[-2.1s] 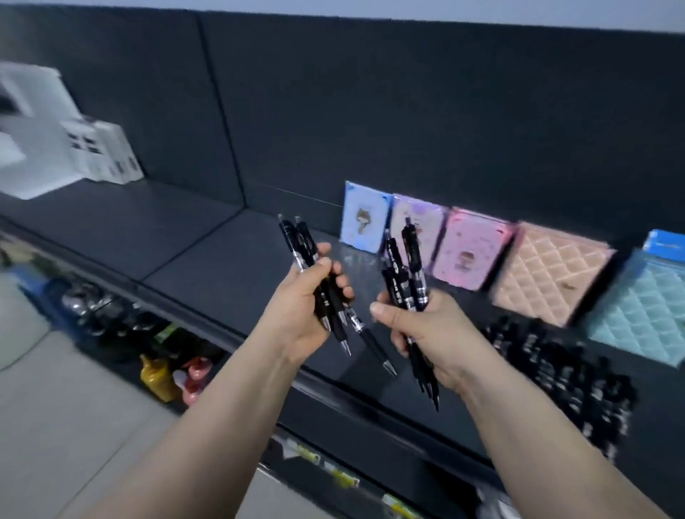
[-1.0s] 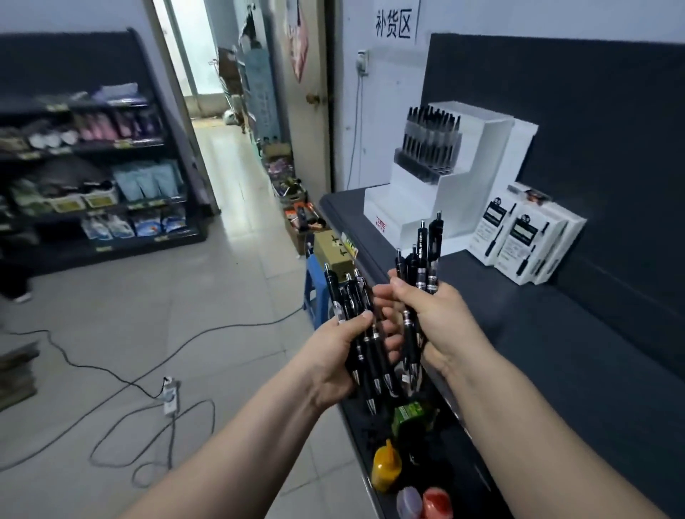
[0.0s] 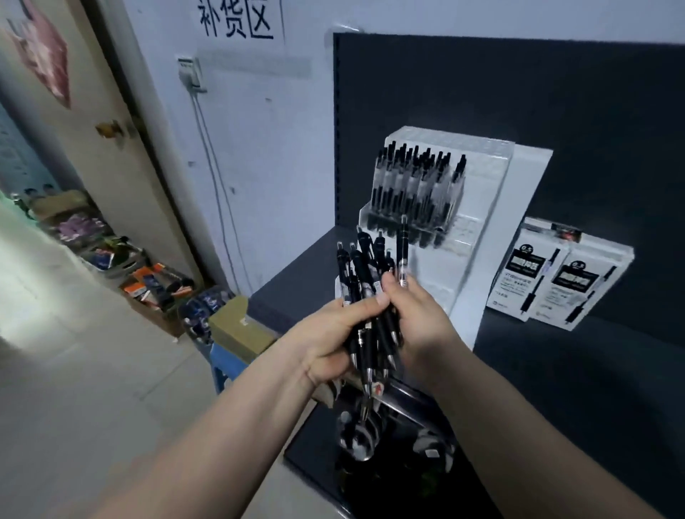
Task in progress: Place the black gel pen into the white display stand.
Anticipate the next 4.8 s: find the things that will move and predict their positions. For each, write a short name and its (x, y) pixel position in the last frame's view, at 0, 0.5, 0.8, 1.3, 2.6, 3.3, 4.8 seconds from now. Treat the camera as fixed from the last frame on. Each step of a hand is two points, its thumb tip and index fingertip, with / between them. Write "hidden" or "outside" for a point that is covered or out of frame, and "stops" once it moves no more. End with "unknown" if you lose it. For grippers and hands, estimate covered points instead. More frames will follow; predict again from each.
bunch of black gel pens: (366, 310) (356, 254) (329, 233) (313, 237) (309, 254) (301, 260) (294, 262)
black gel pen: (404, 268) (419, 222) (391, 232) (362, 241) (353, 241) (353, 241) hidden
black gel pen: hidden hidden hidden hidden (363, 230) (356, 246) hidden
black gel pen: hidden hidden hidden hidden hidden (317, 247) (337, 244)
left hand: (390, 300)/(403, 303) (374, 254)/(379, 261) (345, 237)/(347, 239) (326, 243)/(328, 242) (326, 257)/(327, 254) (317, 264)/(321, 261) (311, 264)/(314, 264)
right hand: (375, 263)/(374, 267) (424, 223)/(402, 225) (390, 224)/(392, 220) (362, 242)/(364, 251) (381, 209)/(374, 194) (360, 245)/(359, 249) (346, 241)/(347, 241)

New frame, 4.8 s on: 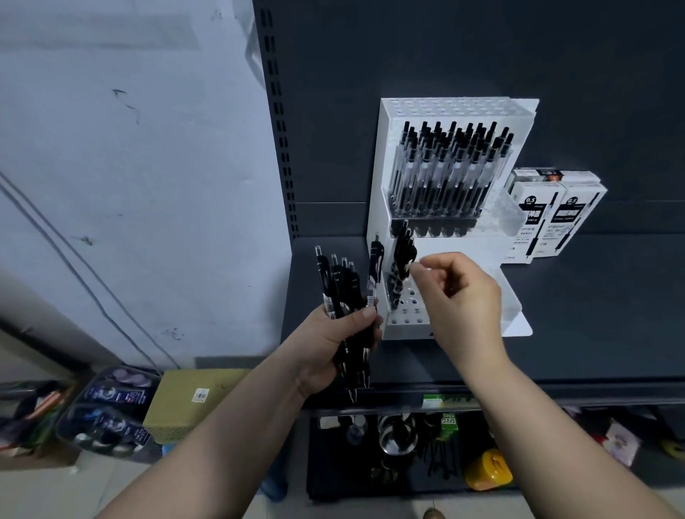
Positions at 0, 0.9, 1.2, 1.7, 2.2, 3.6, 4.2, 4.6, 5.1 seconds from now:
bunch of black gel pens: (348, 319) (347, 335) (349, 342) (388, 366) (364, 358) (373, 349) (374, 346) (384, 344) (372, 342)
black gel pen: (371, 289) (418, 259) (404, 284) hidden hidden hidden hidden hidden hidden
black gel pen: hidden hidden (367, 332) (416, 349) (438, 238) hidden hidden hidden hidden
black gel pen: hidden hidden hidden hidden hidden (454, 235) (415, 263) hidden hidden
black gel pen: hidden hidden hidden hidden hidden hidden (385, 350) (406, 350) (453, 278)
left hand: (377, 312)/(378, 309) (367, 313)/(374, 317) (374, 321)/(377, 329) (423, 344)/(434, 341) (387, 337)/(400, 324) (381, 318)/(401, 314) (387, 318)/(397, 324) (407, 322)/(418, 326) (390, 323)/(402, 321)
right hand: (411, 265)/(418, 266) (422, 250)/(427, 241) (405, 281)/(408, 285) (419, 324)/(420, 321) (447, 214)/(449, 211) (460, 209)/(480, 216) (417, 251)/(423, 253) (402, 308)/(405, 313) (461, 245)/(460, 236)

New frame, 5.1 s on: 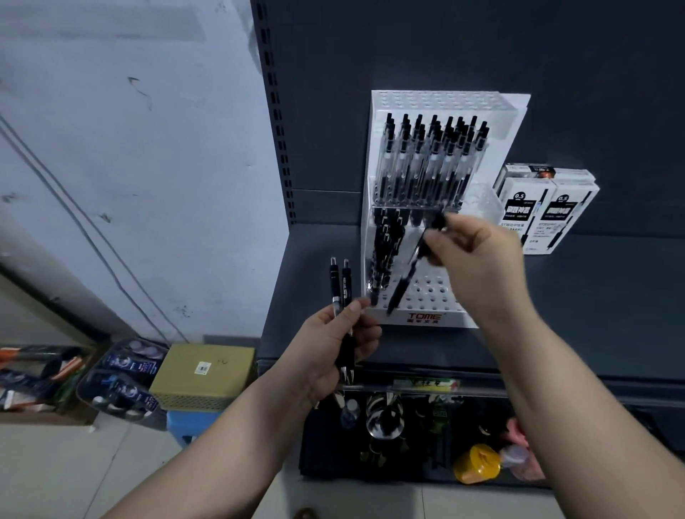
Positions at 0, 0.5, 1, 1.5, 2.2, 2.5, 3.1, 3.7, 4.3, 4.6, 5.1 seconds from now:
bunch of black gel pens: (344, 321) (342, 321) (364, 322) (363, 330) hidden hidden hidden hidden hidden hidden hidden
black gel pen: (415, 263) (394, 259) (390, 265) hidden hidden hidden hidden hidden hidden hidden hidden
black gel pen: hidden hidden hidden (386, 313) (392, 270) hidden hidden hidden hidden hidden hidden
black gel pen: hidden hidden hidden hidden (343, 320) (376, 319) (416, 228) (407, 245) hidden hidden hidden
left hand: (361, 304)/(373, 303) (353, 302)/(371, 303) (374, 314)/(390, 305) (379, 317)/(394, 317) (348, 312)/(352, 316) (379, 330)/(370, 327) (370, 298)/(363, 279) (375, 304)/(363, 285) outside outside outside
right hand: (426, 233)/(422, 224) (399, 242)/(400, 246) (396, 253)/(396, 258) (395, 279)/(394, 284) (399, 262)/(401, 261) (375, 305)/(379, 309) (426, 215)/(422, 215) (442, 263)/(453, 240) outside outside outside

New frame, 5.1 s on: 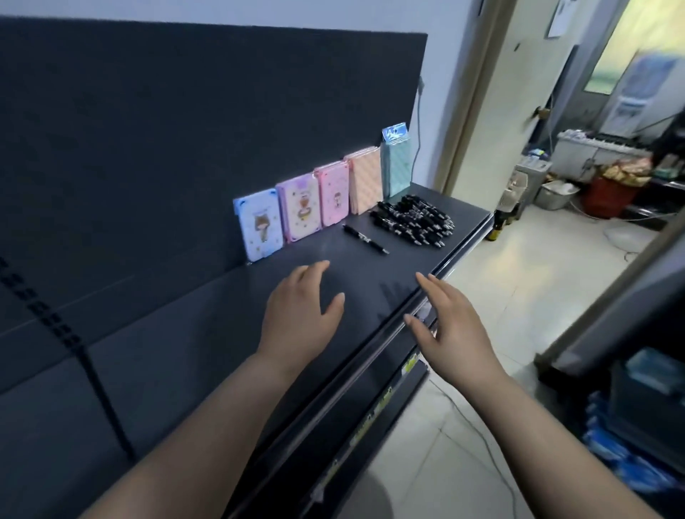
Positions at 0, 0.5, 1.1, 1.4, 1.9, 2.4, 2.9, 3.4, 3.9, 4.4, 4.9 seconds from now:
bunch of black gel pens: hidden hidden (391, 225) (392, 225) (391, 222) (417, 218) (386, 439) hidden hidden hidden hidden
bunch of black gel pens: hidden hidden (433, 209) (433, 208) (438, 204) (440, 170) (321, 331) hidden hidden hidden hidden
left hand: (340, 290)/(326, 255) (396, 232)/(367, 219) (403, 221)/(374, 212) (397, 229)/(376, 225) (391, 228)/(382, 232) (411, 214)/(417, 215) (397, 415)/(385, 407) unknown
right hand: (405, 316)/(417, 273) (458, 228)/(457, 205) (429, 207)/(430, 199) (430, 211)/(431, 207) (433, 210)/(433, 206) (434, 184)/(429, 175) (314, 380)/(301, 355) unknown

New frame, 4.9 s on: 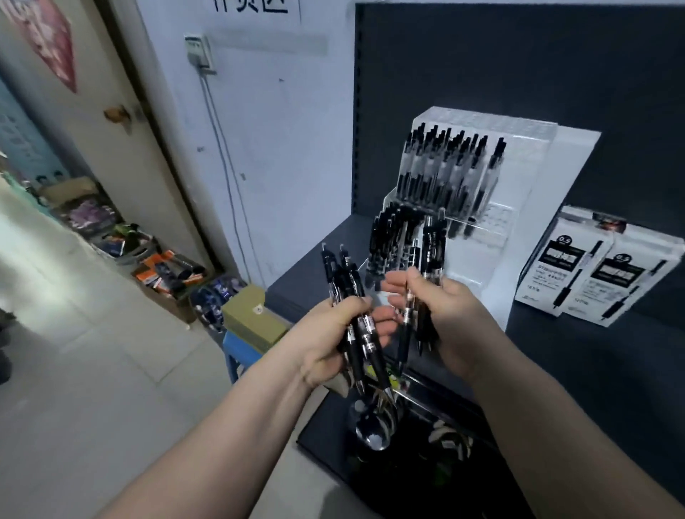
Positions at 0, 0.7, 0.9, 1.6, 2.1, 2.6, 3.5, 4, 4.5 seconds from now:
bunch of black gel pens: (355, 316) (335, 314) (322, 291) (307, 261) (309, 253) (308, 258) (304, 272) (306, 271) (299, 270)
bunch of black gel pens: (423, 289) (384, 301) hidden hidden hidden hidden hidden hidden hidden
black gel pen: hidden (406, 294) (422, 299) (424, 227) (406, 247) (403, 245) hidden hidden hidden
black gel pen: hidden hidden hidden hidden hidden (339, 242) (408, 224) (392, 251) (395, 256)
left hand: (375, 303)/(387, 308) (359, 321)/(381, 321) (341, 307)/(345, 307) (331, 260)/(328, 260) (329, 257)/(330, 258) (329, 259)/(330, 261) (330, 278)/(328, 278) (326, 277)/(336, 280) (327, 279)/(325, 276)
right hand: (403, 271)/(385, 283) (378, 281)/(367, 284) (415, 276)/(402, 286) (421, 220)/(424, 232) (402, 250)/(404, 258) (407, 245)/(406, 254) (414, 214)/(419, 210) (402, 240)/(396, 248) (403, 248)/(399, 260)

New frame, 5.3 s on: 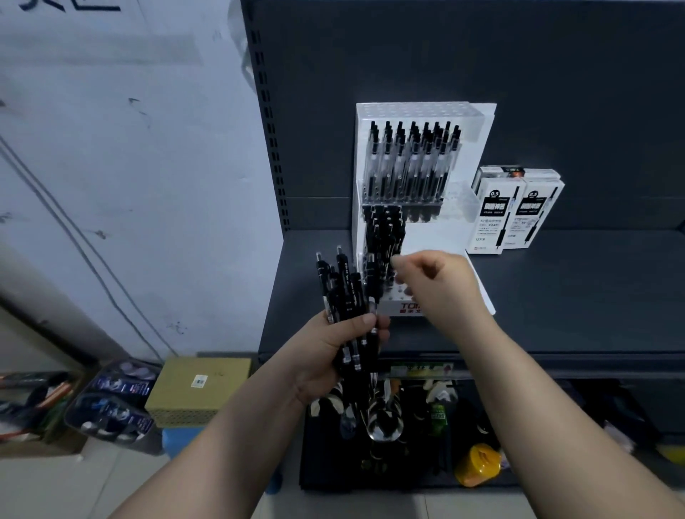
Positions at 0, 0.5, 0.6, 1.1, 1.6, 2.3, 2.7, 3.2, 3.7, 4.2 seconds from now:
bunch of black gel pens: (350, 321) (345, 318) (344, 317) (344, 311) (363, 324) (344, 310) (347, 309) (359, 318) (353, 314) (358, 319)
black gel pen: (372, 305) (420, 229) (411, 235) (398, 257) hidden hidden hidden hidden hidden hidden
black gel pen: hidden hidden hidden hidden (397, 301) (411, 217) (405, 240) hidden hidden hidden
black gel pen: hidden hidden hidden hidden hidden (354, 285) (361, 285) (389, 294) (433, 213) (409, 242)
left hand: (379, 322)/(388, 321) (367, 308)/(371, 304) (367, 306)/(371, 302) (373, 308)/(372, 308) (397, 319)/(401, 308) (369, 298)/(371, 293) (372, 299)/(366, 303) (391, 310)/(392, 307) (374, 293)/(383, 297) (380, 301)/(380, 304)
right hand: (393, 257)/(393, 272) (428, 211)/(439, 210) (417, 214)/(427, 213) (408, 252)/(410, 252) (396, 286)/(392, 295) (413, 199)/(413, 198) (409, 232)/(409, 234) (394, 270)/(388, 279) (437, 193)/(445, 181) (410, 232)/(413, 234)

